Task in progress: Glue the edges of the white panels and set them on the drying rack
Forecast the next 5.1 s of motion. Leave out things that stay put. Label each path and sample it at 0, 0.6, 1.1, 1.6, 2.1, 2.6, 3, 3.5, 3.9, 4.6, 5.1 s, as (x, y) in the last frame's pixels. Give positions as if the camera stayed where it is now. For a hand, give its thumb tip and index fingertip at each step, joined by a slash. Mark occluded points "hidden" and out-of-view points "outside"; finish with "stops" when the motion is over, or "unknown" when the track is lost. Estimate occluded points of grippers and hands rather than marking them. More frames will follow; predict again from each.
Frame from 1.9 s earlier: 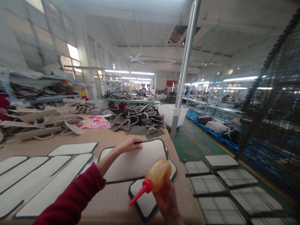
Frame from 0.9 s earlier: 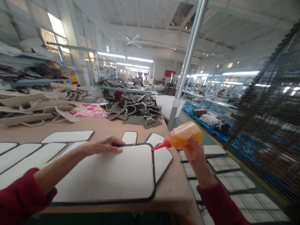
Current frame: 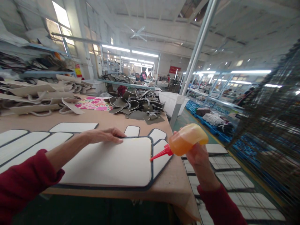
white panel with dark trim: (107, 162) (103, 163) (103, 163) (107, 166) (116, 166) (123, 162) (124, 162) (124, 162) stops
amber glue bottle with red nozzle: (186, 140) (187, 147) (189, 150) (192, 149) (189, 146) (184, 143) (180, 143) (177, 143) (176, 144) (176, 148) (177, 152)
left hand: (125, 144)/(127, 147) (123, 144)/(126, 148) (120, 143)/(125, 145) (121, 142)/(124, 143) (125, 144)/(126, 146) (127, 144)/(127, 148) (126, 144)/(127, 148) (128, 144)/(128, 147) (128, 141)/(127, 146) (129, 139)/(130, 142) (129, 137)/(129, 141)
right hand: (196, 140)/(188, 126) (198, 148)/(191, 132) (201, 152)/(194, 136) (199, 152)/(200, 139) (195, 147)/(199, 139) (189, 144)/(193, 138) (184, 144)/(189, 136) (182, 144)/(185, 136) (182, 145)/(184, 136) (182, 150)/(184, 138) (183, 154)/(183, 141)

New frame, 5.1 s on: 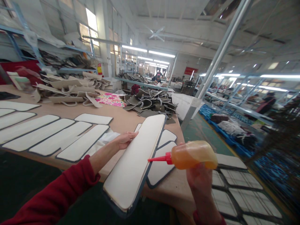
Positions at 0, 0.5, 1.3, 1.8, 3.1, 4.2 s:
white panel with dark trim: (138, 157) (138, 154) (138, 141) (138, 150) (137, 150) (137, 142)
amber glue bottle with red nozzle: (192, 156) (190, 161) (183, 169) (199, 129) (195, 132) (183, 155)
left hand: (142, 134)/(142, 137) (141, 131)/(141, 135) (136, 125)/(138, 126) (142, 127)/(140, 130) (141, 127)/(141, 130) (137, 124)/(138, 126)
right hand: (199, 159)/(199, 146) (201, 166)/(198, 149) (194, 170)/(189, 153) (205, 131)/(211, 124) (202, 132)/(203, 127) (190, 157)/(190, 143)

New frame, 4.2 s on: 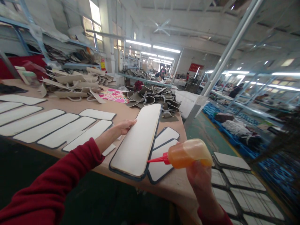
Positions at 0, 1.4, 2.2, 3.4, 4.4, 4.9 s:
white panel with dark trim: (140, 139) (149, 149) (155, 152) (212, 181) (235, 184) (229, 188)
amber glue bottle with red nozzle: (187, 154) (194, 131) hidden (272, 222) hidden hidden
left hand: (140, 121)/(141, 123) (147, 126)/(147, 125) (158, 136)/(158, 126) (215, 163)/(214, 152) (234, 174)/(234, 166) unknown
right hand: (194, 157)/(195, 142) (200, 131)/(207, 125) unknown

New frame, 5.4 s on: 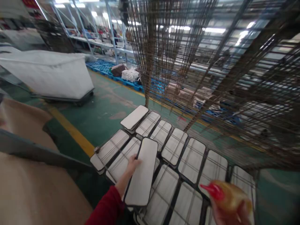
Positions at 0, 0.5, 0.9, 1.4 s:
white panel with dark trim: (142, 171) (172, 198) (184, 216) outside
amber glue bottle with red nozzle: hidden (219, 154) (239, 161) (239, 171)
left hand: (142, 161)/(143, 157) (169, 184)/(168, 162) (182, 204)/(176, 166) (192, 216)/(180, 166)

